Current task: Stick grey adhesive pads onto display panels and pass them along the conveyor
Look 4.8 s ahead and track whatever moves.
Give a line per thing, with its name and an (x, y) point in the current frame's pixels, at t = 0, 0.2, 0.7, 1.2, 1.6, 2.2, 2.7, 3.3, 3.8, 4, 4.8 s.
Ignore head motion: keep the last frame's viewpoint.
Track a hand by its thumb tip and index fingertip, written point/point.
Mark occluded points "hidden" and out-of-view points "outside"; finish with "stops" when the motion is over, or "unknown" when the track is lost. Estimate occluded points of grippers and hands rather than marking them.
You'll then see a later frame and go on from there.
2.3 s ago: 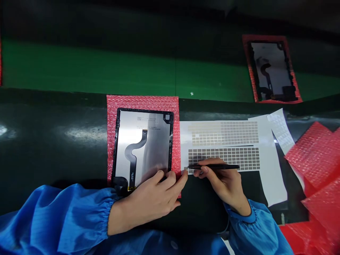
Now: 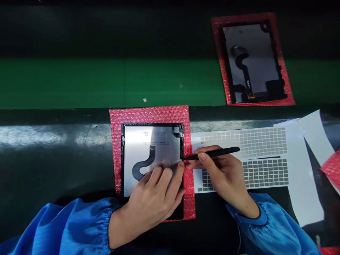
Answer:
black tweezers: (211, 154) (212, 154) (250, 157) (238, 136) (239, 136) (240, 131) (173, 146) (150, 141) (150, 140) (152, 140) (240, 149)
display panel on pink bubble wrap: (152, 166) (152, 166) (152, 166) (152, 166) (152, 166) (152, 166) (152, 166) (152, 166) (152, 166) (152, 166) (155, 177)
left hand: (180, 187)/(182, 163) (180, 186)/(181, 162) (185, 187)/(184, 164) (207, 184)/(203, 149) (208, 186)/(203, 150) (209, 185)/(203, 148) (170, 209)/(170, 171) (160, 188)/(164, 168) (153, 187)/(159, 172) (153, 190)/(160, 172) (128, 166)/(120, 175)
right hand: (199, 153)/(195, 152) (197, 152)/(194, 152) (232, 156)/(228, 153) (222, 135)/(219, 135) (222, 135)/(220, 135) (229, 130)/(224, 134) (155, 143)/(157, 147) (134, 139)/(139, 142) (135, 139)/(138, 142) (136, 140)/(139, 142) (228, 144)/(222, 143)

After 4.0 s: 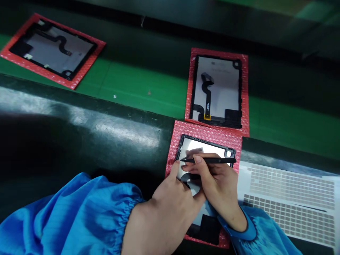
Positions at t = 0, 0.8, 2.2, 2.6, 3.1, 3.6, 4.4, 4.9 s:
black tweezers: (209, 160) (293, 195) (282, 190) (284, 197) (310, 204) (299, 198) (297, 239) (306, 239)
display panel on pink bubble wrap: (202, 184) (197, 191) (219, 90) stops
display panel on pink bubble wrap: (218, 91) (218, 91) (167, 82) (166, 76) (199, 170) (188, 177) (244, 199) (244, 199)
left hand: (189, 206)/(197, 190) (176, 176)/(168, 183) (152, 74)/(145, 73) (153, 65)/(149, 65) (197, 230)/(174, 157) (180, 204)/(173, 173) outside/(241, 236) outside/(247, 239)
right hand: (194, 156)/(191, 157) (282, 186)/(268, 181) (280, 187)/(259, 176) (281, 196)/(260, 182) (297, 198)/(273, 184) (295, 193)/(273, 181) (280, 232)/(269, 224) (289, 232)/(280, 228)

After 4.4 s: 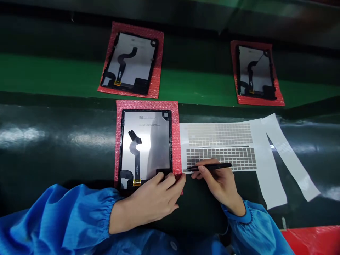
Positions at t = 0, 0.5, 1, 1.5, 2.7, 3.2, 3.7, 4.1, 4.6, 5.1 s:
black tweezers: (210, 166) (219, 166) (225, 141) (224, 134) (276, 140) (269, 129) (275, 129) (281, 129) (291, 133) (254, 130)
left hand: (178, 202)/(181, 184) (191, 206)/(189, 186) (208, 194)/(203, 175) (202, 167)/(201, 149) (231, 165)/(225, 148) (243, 167)/(239, 142) (252, 169)/(248, 143) (258, 169)/(253, 144) (275, 188)/(268, 161) (247, 175)/(245, 156)
right hand: (199, 166)/(196, 164) (208, 165)/(205, 165) (217, 138)/(214, 141) (215, 133)/(212, 135) (266, 141)/(261, 140) (259, 129)/(253, 129) (264, 130)/(259, 130) (273, 128)/(267, 130) (284, 132)/(275, 136) (244, 130)/(238, 133)

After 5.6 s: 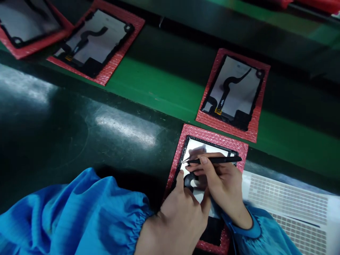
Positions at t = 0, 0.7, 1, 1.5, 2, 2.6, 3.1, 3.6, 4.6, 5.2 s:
black tweezers: (212, 160) (230, 165) (289, 193) (334, 241) (304, 221) (311, 229) (312, 230) (315, 228) (311, 236) (295, 224)
display panel on pink bubble wrap: (206, 188) (206, 188) (206, 188) (222, 203) (339, 153) outside stops
display panel on pink bubble wrap: (234, 92) (234, 92) (234, 92) (234, 92) (234, 92) (234, 92) (217, 88) (268, 245) (212, 187) (212, 187)
left hand: (196, 205)/(205, 191) (202, 227)/(213, 196) (203, 190)/(191, 185) (211, 187)/(204, 185) (289, 104)/(279, 84) (233, 70)/(221, 62) (201, 70)/(192, 71) (260, 253)/(234, 184) (215, 221)/(224, 212) (251, 252)/(252, 224)
right hand: (200, 156)/(197, 157) (217, 160)/(211, 161) (276, 185)/(261, 180) (327, 232)/(306, 219) (304, 219)/(281, 207) (305, 225)/(286, 214) (308, 227)/(286, 214) (310, 225)/(290, 214) (296, 226)/(287, 222) (278, 217)/(274, 213)

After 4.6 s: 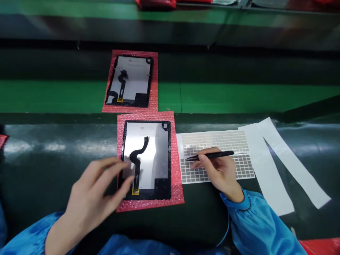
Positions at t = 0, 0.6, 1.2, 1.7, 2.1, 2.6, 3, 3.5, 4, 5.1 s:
black tweezers: (210, 156) (205, 154) (206, 150) (188, 138) (189, 137) (190, 137) (207, 136) (210, 145) (210, 147) (210, 144)
left hand: (129, 177)/(131, 165) (183, 194)/(184, 171) (183, 193)/(184, 171) (174, 174)/(171, 153) (174, 174)/(171, 152) (174, 173)/(171, 151) (175, 172)/(170, 148) (190, 185)/(188, 157) (188, 186)/(188, 159) (188, 185)/(191, 161)
right hand: (199, 154)/(197, 154) (194, 155)/(192, 153) (196, 148)/(194, 151) (180, 136)/(181, 139) (180, 136)/(181, 139) (181, 137)/(180, 139) (199, 135)/(196, 136) (199, 147)/(198, 145) (199, 148)/(198, 147) (201, 145)/(199, 146)

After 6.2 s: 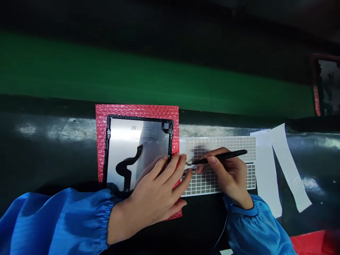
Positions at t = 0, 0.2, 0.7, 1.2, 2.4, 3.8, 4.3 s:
black tweezers: (219, 157) (222, 156) (127, 139) (129, 130) (130, 131) (233, 171) (220, 162)
display panel on pink bubble wrap: (138, 161) (138, 161) (138, 161) (138, 161) (138, 161) (137, 170) (127, 146)
left hand: (186, 200)/(190, 170) (187, 205)/(191, 171) (149, 203)/(148, 173) (146, 189)/(153, 170) (140, 188)/(146, 168) (109, 158)/(102, 162) (80, 125)/(59, 96)
right hand: (207, 156)/(204, 157) (213, 153)/(208, 155) (107, 138)/(114, 142) (110, 128)/(120, 133) (113, 130)/(119, 133) (223, 165)/(214, 162) (212, 160)/(205, 157)

